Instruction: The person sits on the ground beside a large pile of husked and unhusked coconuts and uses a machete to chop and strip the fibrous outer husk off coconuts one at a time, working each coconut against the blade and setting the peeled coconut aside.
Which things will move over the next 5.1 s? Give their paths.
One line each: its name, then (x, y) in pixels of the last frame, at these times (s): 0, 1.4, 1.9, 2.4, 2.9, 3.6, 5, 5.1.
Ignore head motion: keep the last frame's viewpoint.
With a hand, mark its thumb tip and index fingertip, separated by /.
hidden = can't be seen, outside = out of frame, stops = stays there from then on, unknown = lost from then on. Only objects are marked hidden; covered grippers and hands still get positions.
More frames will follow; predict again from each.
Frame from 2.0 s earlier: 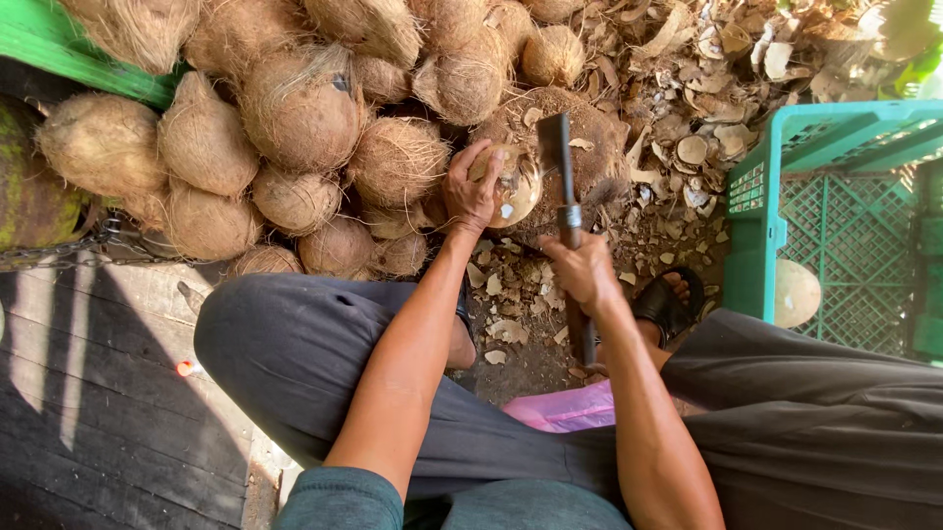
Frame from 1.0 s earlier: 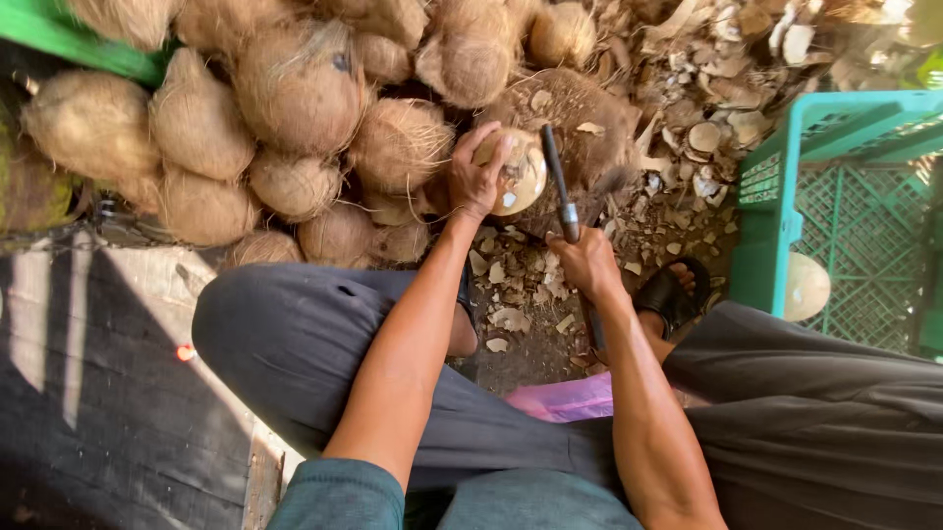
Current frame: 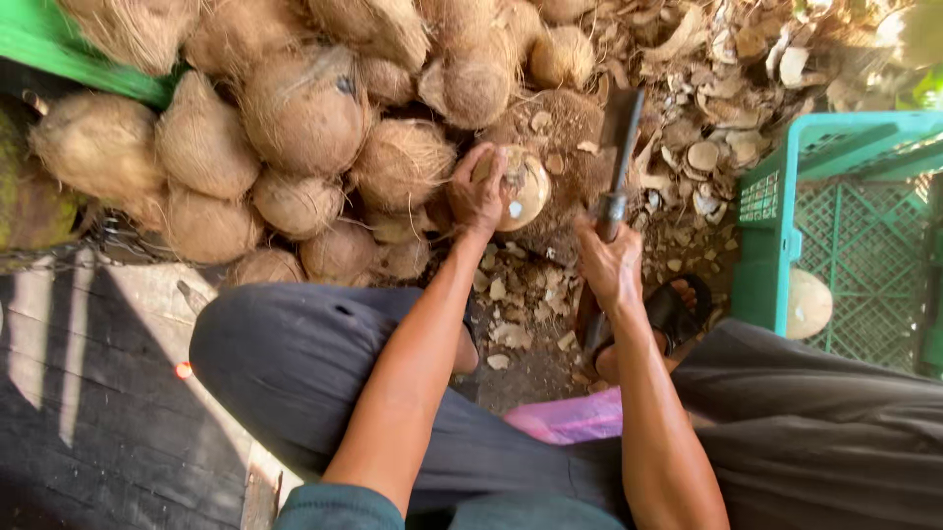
machete with wooden handle: (610, 209) (567, 236) (585, 230) (598, 218) (602, 212) (559, 244) (590, 223) (562, 230)
left hand: (502, 149)/(495, 141) (507, 149)/(492, 143) (501, 141)/(475, 136) (506, 145)/(494, 134) (507, 150)/(493, 139) (502, 161)/(488, 146) (502, 152)/(482, 137) (502, 152)/(483, 138)
right hand: (583, 219)/(591, 239) (551, 246)/(567, 269) (560, 251)/(570, 267) (562, 228)/(570, 246) (567, 222)/(569, 245) (545, 263)/(549, 279) (556, 227)/(564, 247) (544, 253)/(551, 265)

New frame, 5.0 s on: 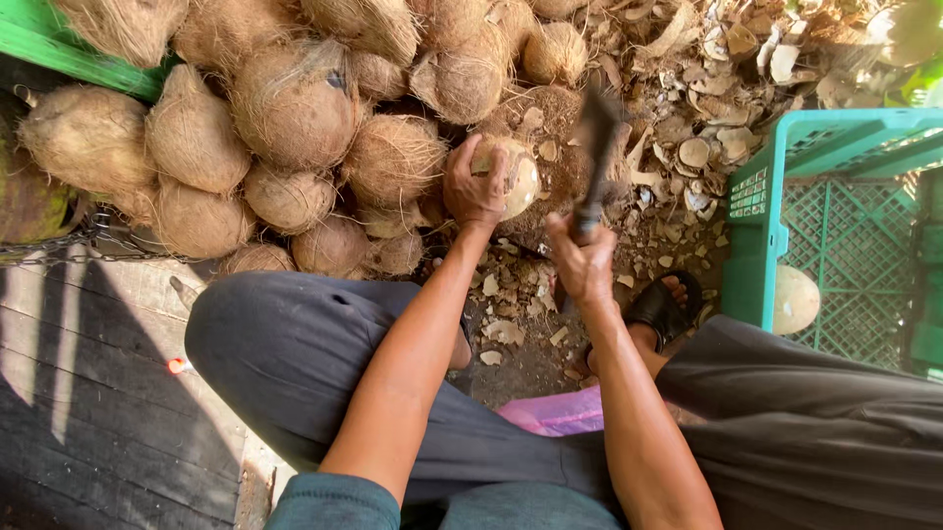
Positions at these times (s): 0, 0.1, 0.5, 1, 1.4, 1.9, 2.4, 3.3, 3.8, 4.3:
machete with wooden handle: (586, 215) (558, 224) (564, 215) (590, 209) (575, 214) (595, 229) (601, 202) (627, 180) (604, 198) (556, 200)
left hand: (499, 145)/(479, 131) (499, 145)/(480, 131) (531, 166)/(469, 118) (499, 134)/(487, 147) (506, 140)/(486, 150) (509, 141)/(502, 139) (542, 164)/(486, 121) (496, 107)/(499, 149) (493, 114)/(495, 147) (491, 108)/(488, 125)
right hand: (553, 219)/(560, 240) (540, 247)/(547, 258) (543, 239)/(559, 254) (561, 219)/(576, 246) (555, 222)/(569, 250) (573, 253)/(587, 267) (574, 216)/(581, 230) (580, 195)/(579, 224) (566, 194)/(579, 230) (534, 221)/(545, 238)

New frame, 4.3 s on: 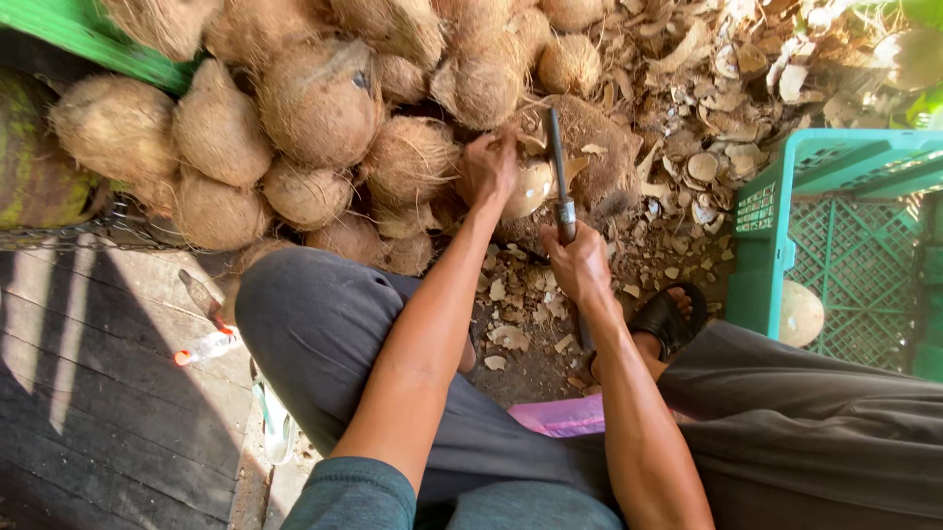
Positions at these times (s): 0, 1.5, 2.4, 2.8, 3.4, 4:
machete with wooden handle: (566, 213) (592, 222) (583, 230) (572, 241) (564, 240) (619, 212)
left hand: (506, 123)/(503, 140) (508, 146)/(507, 158) (511, 159)/(499, 150) (508, 155)/(501, 145) (528, 157)/(512, 157) (521, 166)/(504, 149)
right hand: (543, 233)/(553, 249) (568, 233)/(580, 260) (565, 250)/(571, 262) (554, 260)/(561, 275) (544, 255)/(553, 272) (583, 223)/(586, 243)

